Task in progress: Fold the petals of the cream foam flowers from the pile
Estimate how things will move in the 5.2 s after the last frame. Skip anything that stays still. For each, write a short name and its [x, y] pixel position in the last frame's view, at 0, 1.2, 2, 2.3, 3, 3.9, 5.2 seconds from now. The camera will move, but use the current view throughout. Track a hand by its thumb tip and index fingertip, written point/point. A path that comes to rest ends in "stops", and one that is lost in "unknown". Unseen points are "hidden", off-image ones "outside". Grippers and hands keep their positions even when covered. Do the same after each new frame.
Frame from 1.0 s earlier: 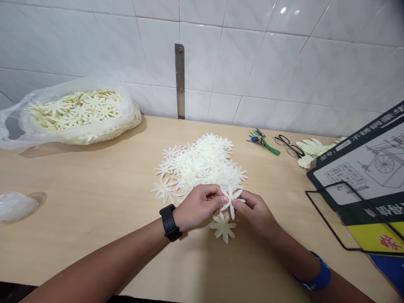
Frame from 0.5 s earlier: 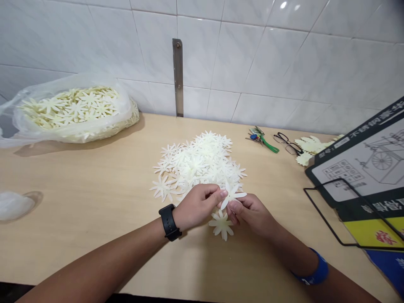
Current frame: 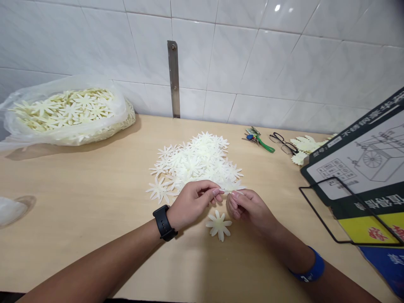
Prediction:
cream foam flower: [229, 190] [226, 199] [221, 201] [226, 195] [224, 197] [227, 205] [229, 190]
left hand: [221, 190]/[223, 199] [227, 195]/[222, 201] [218, 184]/[206, 206] [217, 181]/[217, 195] [221, 190]/[218, 199] [227, 199]/[225, 200] [201, 174]/[196, 172]
right hand: [230, 192]/[237, 212] [225, 196]/[228, 205] [223, 201]/[226, 210] [229, 193]/[231, 202] [226, 195]/[227, 204] [225, 198]/[225, 205] [232, 187]/[234, 204]

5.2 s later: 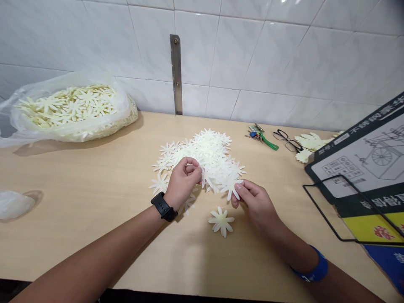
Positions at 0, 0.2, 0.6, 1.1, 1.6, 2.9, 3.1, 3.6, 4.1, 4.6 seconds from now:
cream foam flower: [232, 187] [232, 197] hidden hidden hidden hidden hidden hidden hidden hidden
layered cream foam flower: [222, 221] [222, 221] [222, 221] [221, 222] [221, 215] [231, 196] [233, 195] [235, 193] [235, 186] [236, 185]
left hand: [204, 171]/[199, 168] [200, 175]/[204, 176] [195, 167]/[198, 159] [198, 171]/[203, 165] [197, 169]/[204, 164] [222, 189]/[222, 192] [224, 189]/[222, 192] [221, 186]/[219, 189] [223, 185]/[219, 187] [222, 182]/[216, 184]
right hand: [235, 183]/[237, 200] [233, 186]/[244, 207] [235, 180]/[231, 185] [220, 246]/[211, 214] [220, 224]/[213, 217] [225, 197]/[220, 196] [226, 196]/[222, 194] [225, 195]/[223, 195] [233, 188]/[224, 183] [235, 185]/[231, 180]

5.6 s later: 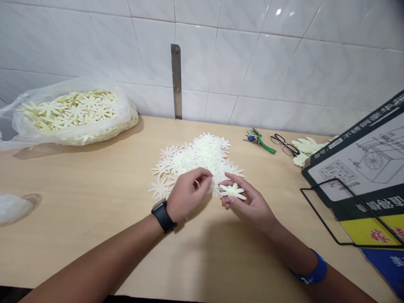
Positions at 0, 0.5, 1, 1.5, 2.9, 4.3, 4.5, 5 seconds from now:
layered cream foam flower: [233, 191] [229, 196] [222, 191] [225, 194] [225, 197] [229, 197] stops
left hand: [211, 179]/[214, 180] [227, 195]/[223, 182] [222, 189]/[222, 179] [220, 192]/[224, 194] [217, 195]/[219, 201] [225, 198]/[225, 202] [232, 212]/[227, 201] [231, 212]/[226, 203]
right hand: [228, 195]/[225, 176] [224, 203]/[220, 177] [226, 194]/[222, 188] [226, 193]/[224, 200] [224, 197]/[225, 205] [226, 196]/[230, 201] stops

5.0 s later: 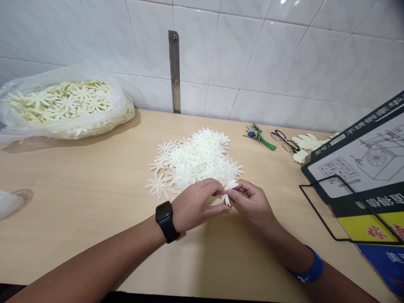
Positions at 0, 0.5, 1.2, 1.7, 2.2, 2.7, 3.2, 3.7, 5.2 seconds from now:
left hand: [230, 209]/[224, 199] [229, 207]/[225, 198] [222, 197]/[227, 195] [219, 190]/[224, 197] [219, 187]/[226, 191] [218, 190]/[222, 195] [220, 193]/[229, 193] [225, 200]/[231, 197] [225, 204]/[226, 201]
right hand: [226, 190]/[229, 197] [227, 189]/[231, 197] [227, 188]/[231, 196] [226, 189]/[227, 197] [229, 186]/[227, 194] [223, 194]/[225, 193] [224, 190]/[223, 194] [224, 194]/[223, 202] [222, 201]/[219, 205]

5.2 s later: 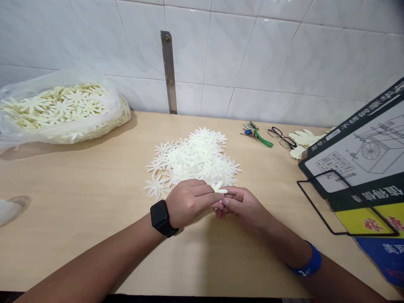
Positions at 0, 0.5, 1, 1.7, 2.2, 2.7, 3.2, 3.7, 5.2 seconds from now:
layered cream foam flower: [218, 190] [217, 189] [218, 189] [218, 187] [221, 187] [223, 188] [218, 189] [219, 198] [218, 203]
left hand: [222, 203]/[223, 200] [223, 204]/[221, 199] [223, 203]/[221, 206] [210, 176]/[212, 178] [192, 163]/[199, 160] [218, 194]/[225, 189] [216, 186]/[222, 187] [220, 194]/[227, 194] [223, 197]/[227, 201]
right hand: [219, 200]/[217, 205] [219, 199]/[215, 205] [217, 199]/[216, 203] [220, 190]/[218, 197] [223, 188]/[224, 198] [221, 191]/[219, 198] [220, 195]/[211, 194] [224, 193]/[219, 201] [222, 195]/[220, 206]

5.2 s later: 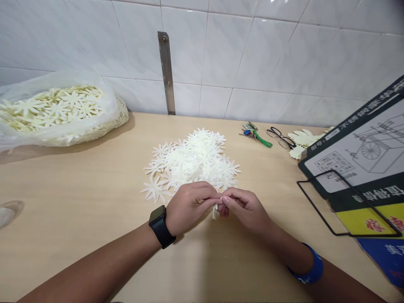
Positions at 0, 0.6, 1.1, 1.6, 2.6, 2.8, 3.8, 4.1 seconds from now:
layered cream foam flower: [217, 205] [221, 206] [220, 207] [219, 196] [225, 190] stops
left hand: [222, 200]/[227, 203] [225, 201]/[228, 202] [225, 201]/[228, 201] [212, 178]/[211, 185] [213, 187]/[211, 193] [206, 176]/[205, 183] [174, 150]/[174, 141] [207, 182]/[203, 165]
right hand: [222, 198]/[220, 209] [227, 198]/[226, 214] [226, 197]/[227, 215] [230, 193]/[228, 205] [235, 183]/[233, 195] stops

